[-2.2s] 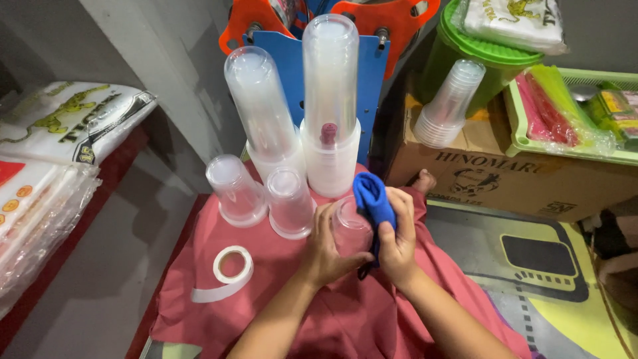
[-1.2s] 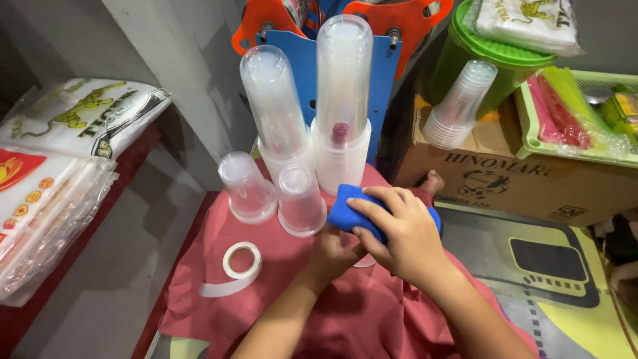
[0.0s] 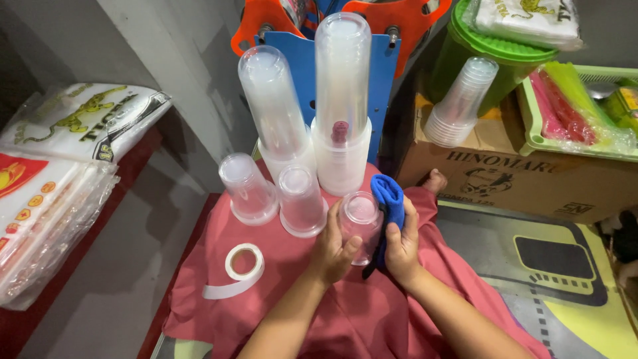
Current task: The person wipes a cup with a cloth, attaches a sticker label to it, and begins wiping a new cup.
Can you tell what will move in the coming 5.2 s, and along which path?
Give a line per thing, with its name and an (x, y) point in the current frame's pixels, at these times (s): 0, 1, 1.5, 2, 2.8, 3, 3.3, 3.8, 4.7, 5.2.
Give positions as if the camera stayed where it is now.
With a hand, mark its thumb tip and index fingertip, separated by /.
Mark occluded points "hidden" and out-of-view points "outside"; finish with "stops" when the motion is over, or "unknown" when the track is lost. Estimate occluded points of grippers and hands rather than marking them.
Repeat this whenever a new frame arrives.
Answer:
left hand: (364, 236)/(346, 195) (368, 241)/(345, 204) (355, 233)/(336, 195) (356, 238)/(343, 193) (367, 240)/(336, 192) stops
right hand: (390, 220)/(394, 188) (408, 216)/(398, 187) (384, 228)/(394, 192) (389, 218)/(390, 182) (381, 209)/(388, 174) (384, 210)/(390, 176) (386, 210)/(392, 178) (388, 211)/(391, 180) (386, 214)/(390, 183) (398, 210)/(391, 177)

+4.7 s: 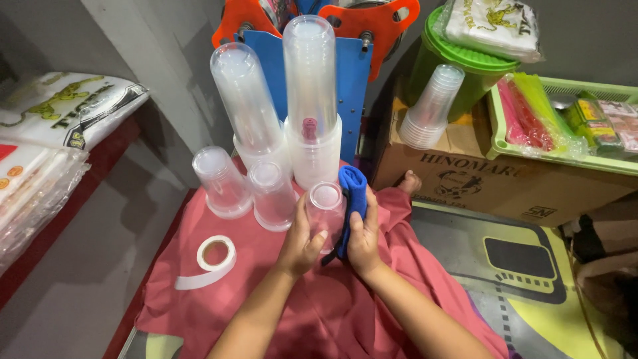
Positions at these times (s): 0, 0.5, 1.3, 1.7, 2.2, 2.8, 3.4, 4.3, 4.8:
folded blue cloth: (353, 202) (355, 202) (346, 211) (353, 206) (349, 210) (351, 198) (343, 210) (349, 208) (352, 186)
left hand: (327, 231)/(311, 187) (331, 226)/(309, 186) (339, 232)/(312, 188) (320, 225)/(309, 194) (324, 225)/(319, 198) (325, 225)/(309, 190) (336, 235)/(307, 192) (343, 227)/(317, 186) (334, 233)/(316, 187)
right hand: (357, 210)/(363, 180) (367, 206)/(363, 175) (345, 232)/(357, 201) (355, 213)/(359, 180) (351, 229)/(359, 203) (357, 203)/(359, 172) (342, 231)/(356, 205) (343, 232)/(358, 207) (357, 198)/(358, 178)

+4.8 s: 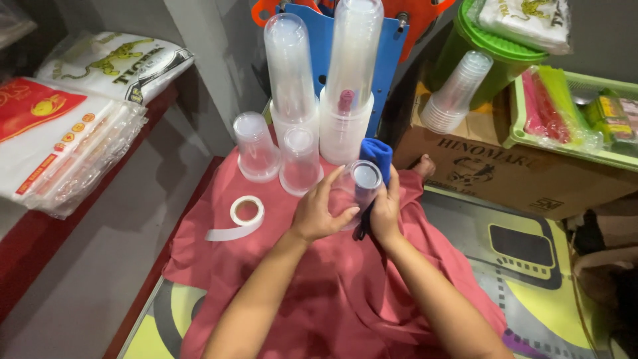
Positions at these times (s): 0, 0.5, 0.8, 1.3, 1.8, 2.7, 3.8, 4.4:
clear plastic cup: (354, 191) (316, 203) (323, 202) (320, 203) (318, 201) (314, 193) (311, 203) (300, 198)
folded blue cloth: (377, 168) (365, 175) (363, 180) (344, 187) (342, 184) (339, 179) (338, 188) (324, 198)
left hand: (357, 212)/(342, 165) (333, 232)/(295, 178) (339, 235)/(308, 184) (315, 216)/(304, 178) (326, 216)/(304, 174) (313, 199)/(301, 168) (320, 214)/(301, 180) (314, 206)/(293, 175)
right hand: (382, 180)/(384, 159) (372, 178)/(375, 157) (369, 186)/(374, 162) (345, 195)/(353, 167) (343, 195)/(350, 166) (338, 191)/(346, 163) (308, 229)/(346, 174) (309, 227)/(330, 192)

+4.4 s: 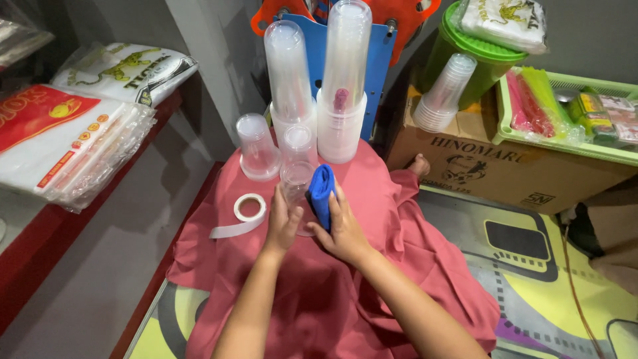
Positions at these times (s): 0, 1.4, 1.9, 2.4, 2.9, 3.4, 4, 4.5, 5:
clear plastic cup: (298, 195) (295, 195) (306, 202) (300, 194) (309, 196) (307, 196) (313, 199) (307, 199) (306, 196)
folded blue cloth: (321, 194) (322, 191) (334, 193) (324, 191) (333, 183) (333, 188) (362, 159) (365, 189) (356, 188)
left hand: (312, 202)/(291, 174) (278, 198)/(287, 180) (304, 211)/(299, 175) (307, 204)/(296, 174) (313, 207)/(298, 175) (314, 208)/(298, 178) (321, 214)/(296, 179) (308, 216)/(295, 181) (279, 197)/(276, 192)
right hand: (308, 223)/(327, 188) (302, 223)/(334, 181) (304, 230)/(345, 183) (305, 221)/(332, 183) (333, 201)/(342, 167) (325, 220)/(340, 179) (368, 172)/(371, 143) (337, 204)/(327, 162) (308, 221)/(315, 175)

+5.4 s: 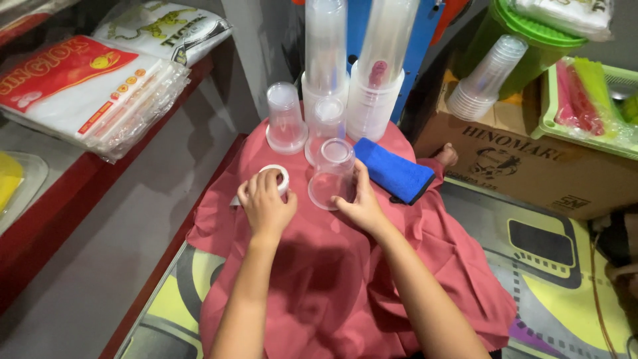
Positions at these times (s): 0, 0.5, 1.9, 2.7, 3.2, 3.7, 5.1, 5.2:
clear plastic cup: (332, 175) (327, 170) (334, 180) (334, 180) (334, 180) (334, 180) (363, 186) (361, 187)
white roll of sticker labels: (274, 177) (272, 174) (263, 185) (265, 184) (266, 184) (265, 186) (277, 187) (277, 187)
small round pink sticker: hidden hidden (274, 175) (277, 187) (278, 187) (279, 190) hidden hidden
left hand: (287, 194)/(279, 175) (285, 185)/(284, 169) (269, 195)/(260, 181) (273, 193)/(270, 182) (273, 195)/(273, 182) (271, 197)/(273, 184) (362, 238)/(317, 173) (364, 219)/(310, 164)
right hand: (330, 197)/(346, 153) (325, 194)/(342, 149) (274, 194)/(271, 180) (277, 195)/(276, 181) (279, 194)/(278, 180) (279, 194)/(275, 184) (395, 175)/(412, 168) (400, 180)/(409, 170)

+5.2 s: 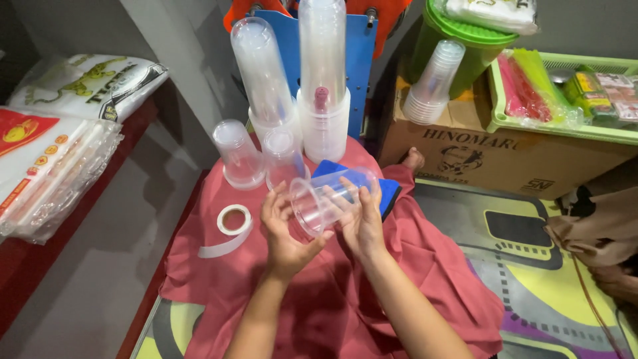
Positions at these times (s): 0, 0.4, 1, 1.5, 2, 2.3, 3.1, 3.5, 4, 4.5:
clear plastic cup: (331, 199) (312, 198) (329, 196) (330, 194) (330, 196) (328, 196) (330, 200) stops
small round pink sticker: hidden hidden hidden (348, 200) (344, 205) (341, 205) (335, 204) stops
left hand: (333, 234)/(269, 189) (301, 214)/(244, 175) (331, 216)/(298, 176) (338, 219)/(298, 176) (331, 217)/(294, 175) (328, 216)/(293, 174) (327, 218)/(301, 174) (325, 218)/(302, 176) (324, 218)/(302, 176) (320, 221)/(298, 177)
right hand: (365, 188)/(374, 176) (338, 222)/(378, 173) (373, 202)/(366, 191) (357, 203)/(351, 199) (349, 210)/(345, 203) (347, 208)/(339, 205) (345, 206)/(352, 201) (345, 206)/(356, 208) (344, 209)/(355, 209) (353, 215)/(370, 210)

